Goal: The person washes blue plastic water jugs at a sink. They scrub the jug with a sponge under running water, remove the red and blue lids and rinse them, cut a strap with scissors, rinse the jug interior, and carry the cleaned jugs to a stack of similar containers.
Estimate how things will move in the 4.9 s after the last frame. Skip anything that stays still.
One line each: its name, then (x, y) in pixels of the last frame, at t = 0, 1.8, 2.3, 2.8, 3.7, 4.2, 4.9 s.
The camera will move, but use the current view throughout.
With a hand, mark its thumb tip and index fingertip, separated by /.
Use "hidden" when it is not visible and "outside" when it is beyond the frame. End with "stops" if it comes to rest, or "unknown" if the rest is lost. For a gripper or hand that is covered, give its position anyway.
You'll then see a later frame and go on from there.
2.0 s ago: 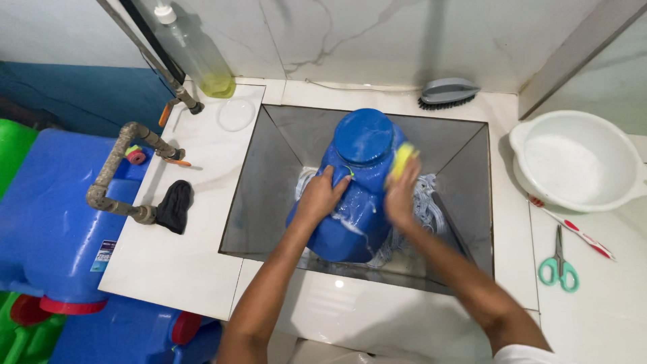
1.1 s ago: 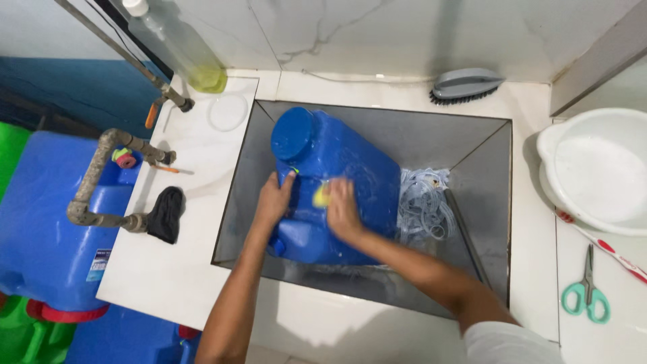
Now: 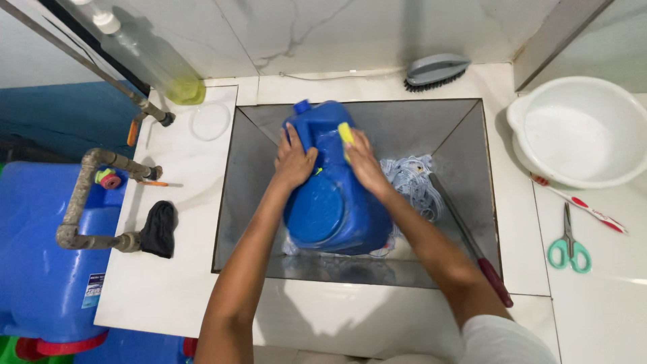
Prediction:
blue plastic water jug: (339, 182) (323, 195) (322, 191) (344, 177) (363, 191) (359, 189) (369, 193)
round blue lid: (314, 209) (274, 236) (288, 231) (326, 209) (404, 138) (378, 123) (411, 151)
yellow sponge: (347, 135) (323, 160) (344, 174) (365, 176) (436, 152) (553, 134) (553, 134)
left hand: (317, 148)/(293, 125) (279, 166)/(267, 159) (287, 160)/(275, 154) (330, 132)/(304, 111) (362, 154)/(347, 164) (347, 151)/(346, 159) (164, 108)/(155, 112)
right hand: (355, 148)/(345, 144) (326, 170)/(336, 150) (346, 186)/(353, 171) (374, 180)/(365, 164) (451, 140)/(447, 137) (374, 112)/(378, 88) (385, 129)/(402, 117)

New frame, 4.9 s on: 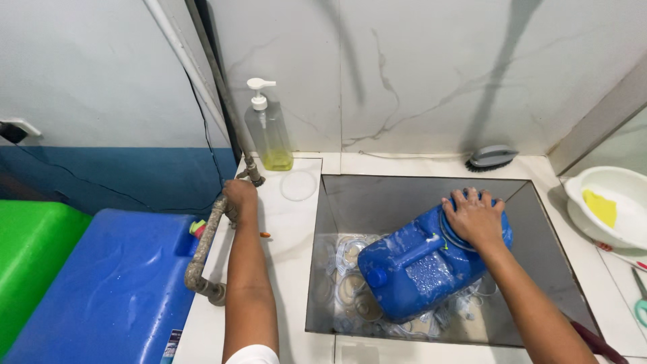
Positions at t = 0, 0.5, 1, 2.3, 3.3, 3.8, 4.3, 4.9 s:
blue plastic water jug: (430, 261) (427, 265) (404, 262) (429, 236) (398, 245) (441, 250) (456, 255) (427, 261)
round blue lid: (469, 222) (462, 221) (389, 197) (474, 201) (409, 193) (497, 239) (525, 251) (535, 204)
left hand: (242, 175)/(231, 178) (285, 175)/(273, 169) (389, 231)/(373, 228) (415, 210)/(422, 193) (388, 218)/(371, 205) (442, 244)/(436, 233) (468, 254)/(461, 242) (419, 264)/(415, 250)
right hand: (445, 202)/(456, 194) (437, 199)/(447, 196) (397, 167)/(394, 170) (398, 164)/(396, 172) (387, 153)/(383, 160) (464, 230)/(461, 224) (480, 221)/(486, 221) (551, 196)/(513, 180)

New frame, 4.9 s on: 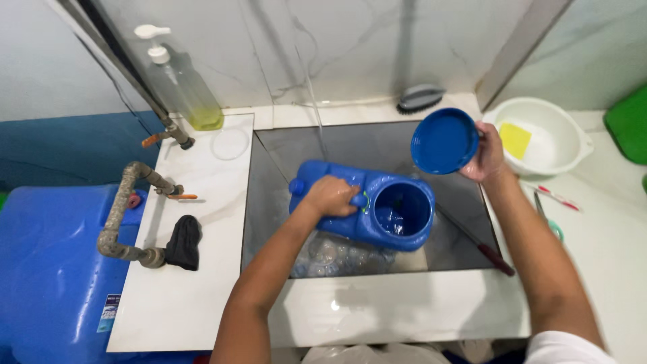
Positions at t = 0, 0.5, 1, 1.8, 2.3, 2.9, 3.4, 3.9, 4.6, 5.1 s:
blue plastic water jug: (362, 205) (344, 216) (345, 215) (344, 210) (341, 203) (338, 197) (332, 204) (342, 182) (351, 201) (286, 94)
round blue lid: (445, 142) (309, 123) (322, 102) (324, 99) (310, 108) (215, 192) stops
left hand: (354, 209)/(352, 196) (335, 225)/(329, 214) (336, 222)/(330, 211) (334, 218)/(326, 210) (333, 193)/(323, 185) (330, 177)/(315, 177) (315, 178)/(307, 189) (336, 158)/(321, 142) (318, 179)/(324, 181) (243, 197)/(265, 189)
right hand: (462, 133)/(435, 119) (312, 128)/(314, 121) (326, 135)/(316, 131) (333, 140)/(316, 135) (323, 123)/(319, 109) (260, 172)/(248, 166) (329, 123)/(327, 128) (328, 111)/(324, 116) (336, 175)/(325, 146) outside

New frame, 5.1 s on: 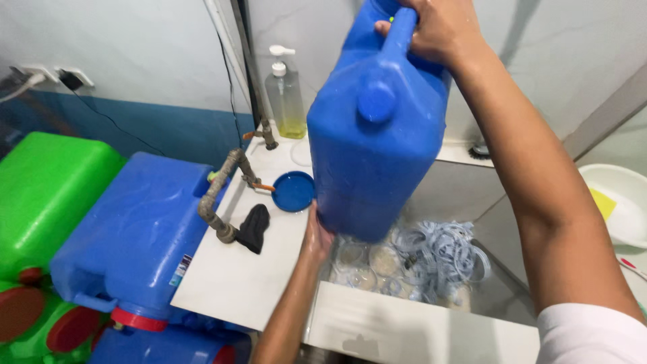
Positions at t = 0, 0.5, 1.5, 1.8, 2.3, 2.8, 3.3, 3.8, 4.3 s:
blue plastic water jug: (376, 121) (346, 115) (419, 156) (474, 177) (498, 183) (485, 185) (492, 193) (496, 191) (501, 172)
orange valve handle: (264, 187) (264, 187) (264, 187) (264, 187) (246, 180) (243, 181) (242, 180) (244, 181) (265, 192)
left hand: (311, 204)/(328, 202) (256, 207)/(274, 200) (329, 119)/(329, 100) (277, 131)/(272, 127) (239, 158)/(239, 158) (241, 163)/(231, 156) (242, 168)/(226, 157) (245, 173)/(230, 161) (292, 148)/(288, 139)
right hand: (382, 35)/(391, 5) (386, 27)/(401, 20) (466, 156)/(460, 152) (436, 203)/(429, 201) (439, 211)/(431, 210) (440, 214)/(432, 213) (443, 215)/(435, 213) (443, 215)/(435, 214) (444, 193)/(435, 191)

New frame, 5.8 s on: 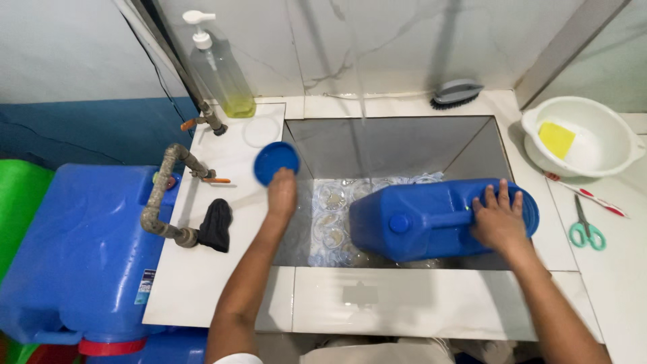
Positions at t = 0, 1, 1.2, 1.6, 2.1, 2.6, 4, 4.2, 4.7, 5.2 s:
blue plastic water jug: (440, 219) (438, 231) (438, 231) (438, 231) (438, 231) (458, 234) outside outside outside outside
round blue lid: (276, 163) (356, 109) (370, 108) (388, 111) (402, 135) (510, 231) hidden outside outside outside
orange valve handle: (189, 124) (189, 124) (189, 124) (191, 123) (199, 134) (205, 140) hidden hidden hidden hidden
left hand: (290, 181)/(292, 177) (355, 136)/(362, 129) (341, 139)/(351, 126) (234, 124)/(218, 110) (228, 138)/(206, 125) (428, 212)/(415, 198) outside outside outside outside
right hand: (471, 223)/(473, 197) (373, 132)/(363, 119) (376, 147)/(364, 137) (378, 150)/(367, 143) (412, 134)/(417, 119) (540, 210)/(533, 205) (316, 182)/(311, 179) (257, 221)/(251, 218) (199, 347)/(198, 346) outside

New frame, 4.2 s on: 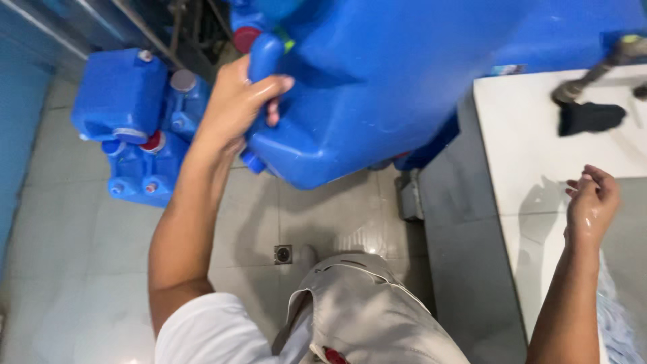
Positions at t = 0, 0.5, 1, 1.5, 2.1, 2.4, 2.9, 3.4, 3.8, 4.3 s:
blue plastic water jug: (374, 81) (240, 149) (290, 129) (295, 126) (293, 124) (293, 124) (293, 124) (293, 124) (293, 124) hidden
round blue lid: (278, 5) (271, 123) (323, 181) (328, 181) hidden hidden hidden hidden hidden hidden
blue jug with purple lid: (121, 96) (121, 96) (121, 96) (121, 96) (121, 96) (121, 96) (135, 106) (238, 59) (473, 145) outside
left hand: (288, 83)/(283, 81) (269, 168)/(264, 177) (295, 183)/(295, 182) (303, 191)/(303, 180) (136, 159)/(133, 153) (132, 153)/(129, 144) (146, 120)/(135, 112) (189, 30)/(195, 44) (436, 60)/(432, 47) outside
right hand: (586, 177)/(586, 169) (423, 147)/(420, 145) (341, 181)/(342, 182) (339, 176)/(340, 179) (236, 137)/(238, 136) (231, 144)/(235, 143) (257, 140)/(259, 137) (419, 195)/(419, 191) outside outside

